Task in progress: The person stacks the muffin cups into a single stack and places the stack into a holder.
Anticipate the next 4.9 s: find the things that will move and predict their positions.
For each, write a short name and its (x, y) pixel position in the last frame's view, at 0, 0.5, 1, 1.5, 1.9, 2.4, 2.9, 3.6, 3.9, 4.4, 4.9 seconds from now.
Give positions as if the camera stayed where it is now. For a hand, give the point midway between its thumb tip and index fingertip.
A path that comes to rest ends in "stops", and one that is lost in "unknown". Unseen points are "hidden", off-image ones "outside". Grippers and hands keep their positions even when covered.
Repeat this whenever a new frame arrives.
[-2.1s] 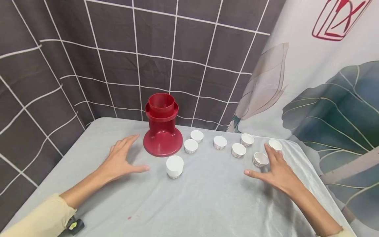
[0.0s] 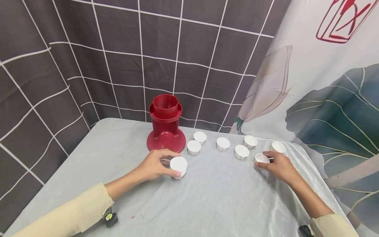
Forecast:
white paper muffin cup: (262, 159) (263, 157) (262, 153) (259, 151) (256, 150) (254, 150) (250, 149) (243, 148) (241, 147) (236, 147) (230, 148)
right hand: (264, 159) (264, 158) (263, 154) (259, 152) (257, 149) (254, 149) (249, 149) (242, 147) (240, 146) (234, 147) (229, 148)

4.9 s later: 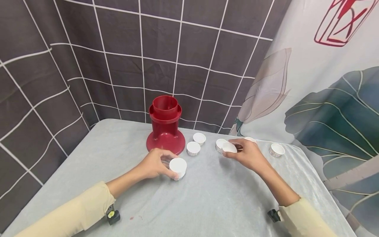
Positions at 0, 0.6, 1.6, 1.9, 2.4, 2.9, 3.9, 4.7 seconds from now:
white paper muffin cup: (229, 149) (223, 149) (213, 149) (211, 149) (208, 149) (203, 149) (198, 150) (194, 151)
right hand: (228, 149) (222, 148) (213, 150) (211, 150) (207, 149) (202, 149) (197, 150) (193, 151)

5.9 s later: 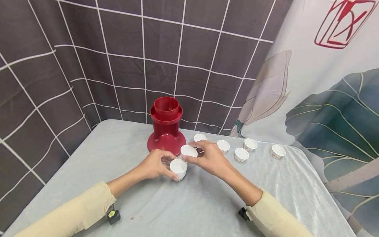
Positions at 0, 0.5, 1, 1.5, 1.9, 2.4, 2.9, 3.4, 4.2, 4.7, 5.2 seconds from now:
white paper muffin cup: (189, 152) (184, 155) (180, 160) (179, 166) stops
right hand: (187, 154) (181, 158) (176, 162) (177, 167) (178, 170) (177, 171) (181, 163) (190, 158) (202, 155) (209, 152) (214, 150)

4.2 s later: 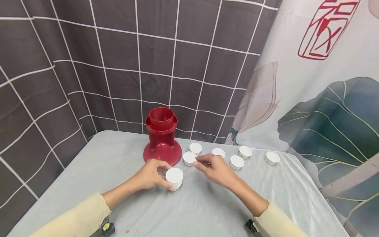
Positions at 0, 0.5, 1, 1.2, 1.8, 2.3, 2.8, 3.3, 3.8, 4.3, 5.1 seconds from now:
right hand: (197, 163) (204, 160) (209, 157) (211, 156) (215, 154) (218, 153) (224, 149) (226, 149) (229, 146) (233, 147) (240, 147)

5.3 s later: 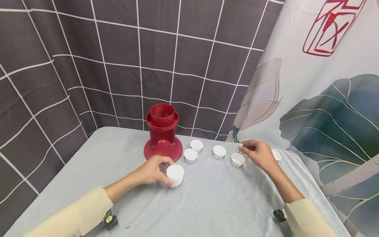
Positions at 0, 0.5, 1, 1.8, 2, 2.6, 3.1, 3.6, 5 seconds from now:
white paper muffin cup: (275, 155) (275, 155) (275, 155) (275, 155) (275, 155) (275, 155) (272, 155) (272, 153) (256, 144)
right hand: (243, 146) (248, 146) (253, 146) (266, 144) (268, 143) (278, 148) (279, 154) (278, 152) (256, 142)

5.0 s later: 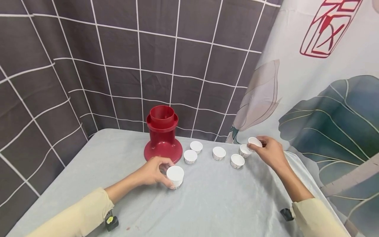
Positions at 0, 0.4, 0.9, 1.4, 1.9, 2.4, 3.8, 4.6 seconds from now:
white paper muffin cup: (255, 144) (246, 146) (237, 148) (228, 151) (221, 153) (214, 155) (187, 158) (175, 166)
right hand: (255, 142) (245, 145) (236, 146) (228, 150) (221, 151) (214, 154) (185, 159) (173, 166)

